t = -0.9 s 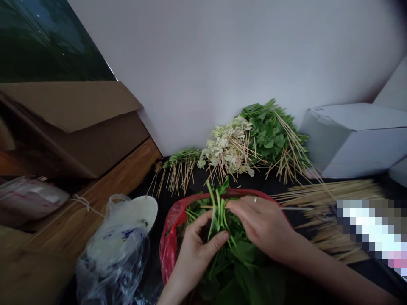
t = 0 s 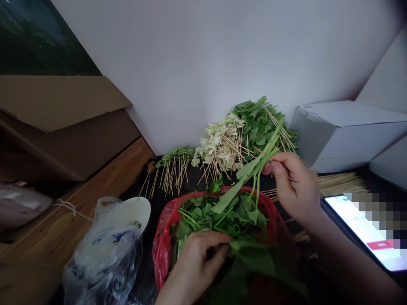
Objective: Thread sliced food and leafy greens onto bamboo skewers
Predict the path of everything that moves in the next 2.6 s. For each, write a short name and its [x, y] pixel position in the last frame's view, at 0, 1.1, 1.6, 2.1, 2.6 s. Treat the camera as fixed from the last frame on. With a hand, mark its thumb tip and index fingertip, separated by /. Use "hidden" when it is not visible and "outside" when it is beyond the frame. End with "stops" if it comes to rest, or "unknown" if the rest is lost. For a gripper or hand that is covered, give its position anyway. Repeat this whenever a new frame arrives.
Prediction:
bamboo skewer with leafy green stems: [262, 159] [215, 212] stops
long green leaf with stem: [245, 254] [199, 236] [197, 237] stops
left hand: [228, 247]/[238, 247] [197, 213]/[198, 207] stops
right hand: [272, 164]/[265, 167] [234, 205]/[221, 210] stops

